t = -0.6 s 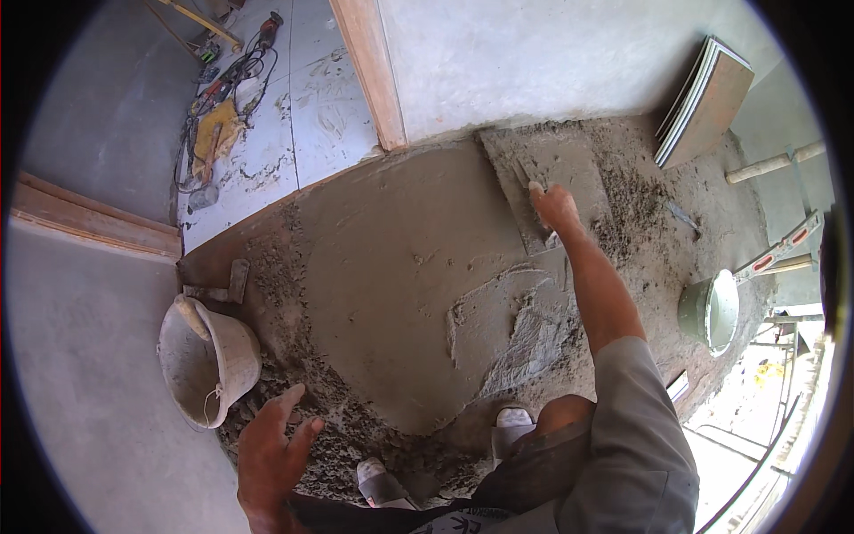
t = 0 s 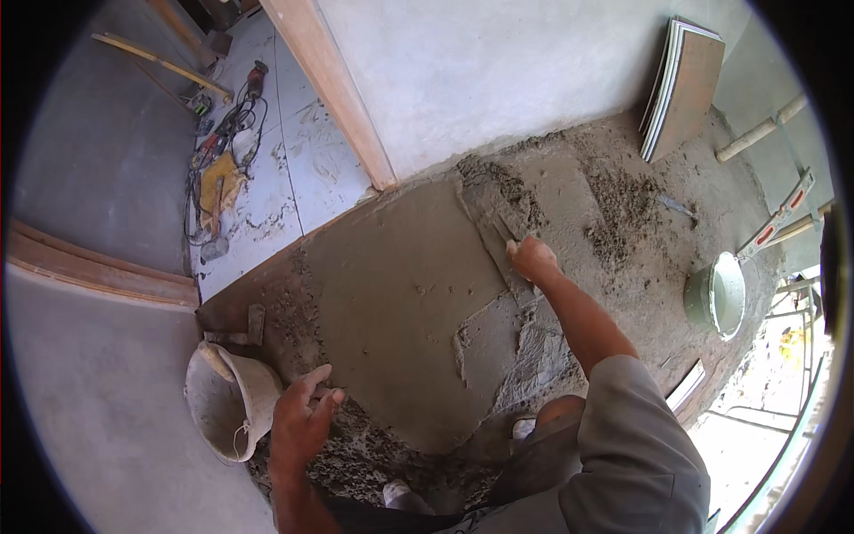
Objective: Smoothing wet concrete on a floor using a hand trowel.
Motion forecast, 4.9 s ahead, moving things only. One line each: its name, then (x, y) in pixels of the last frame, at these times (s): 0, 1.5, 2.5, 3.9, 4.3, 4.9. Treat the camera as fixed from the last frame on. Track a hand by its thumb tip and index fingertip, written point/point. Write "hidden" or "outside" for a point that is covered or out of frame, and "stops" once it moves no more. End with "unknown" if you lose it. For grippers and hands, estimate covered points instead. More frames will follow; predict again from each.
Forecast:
rectangular cement-coated hand trowel (float): (500, 240) (490, 217) (467, 243) (524, 205) (462, 228) (472, 228)
left hand: (338, 393)/(324, 371) outside outside stops
right hand: (508, 241)/(525, 250) (499, 220)/(510, 230) (476, 255)/(490, 260) (515, 224)/(531, 227) (464, 240)/(479, 241) (478, 234)/(492, 245)

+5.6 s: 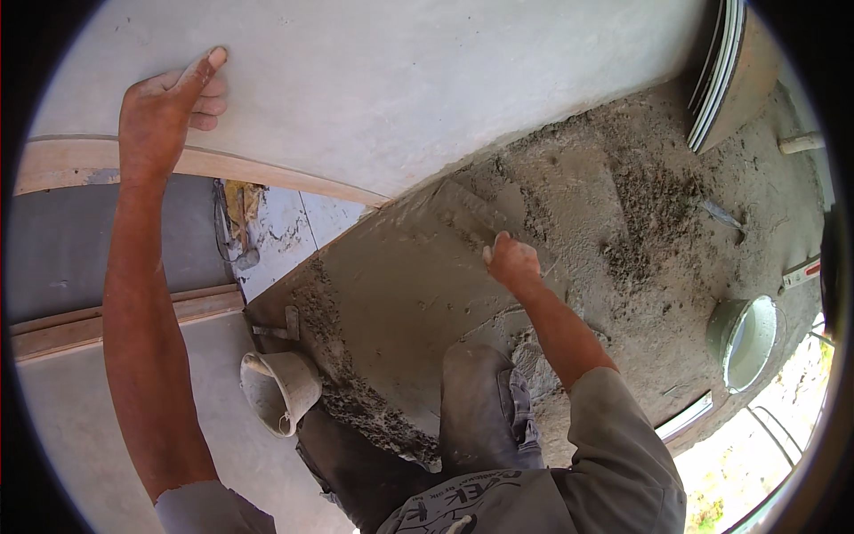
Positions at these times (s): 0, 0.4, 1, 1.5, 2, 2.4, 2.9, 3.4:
rectangular cement-coated hand trowel (float): (482, 230) (520, 218) (464, 250) (417, 262) (396, 271) (379, 291) (369, 408) (353, 354)
left hand: (230, 56)/(222, 75) (213, 60)/(205, 74) (232, 30)/(225, 68) (273, 337)/(284, 327) (342, 421)/(336, 396) (352, 435)/(347, 417) (353, 436)/(349, 425) (357, 441)/(351, 428)
right hand: (493, 247)/(510, 246) (522, 225)/(529, 244) (459, 253)/(475, 263) (416, 268)/(433, 275) (393, 277)/(409, 284) (380, 297)/(396, 303) (383, 398)/(397, 399) (362, 361)/(370, 367)

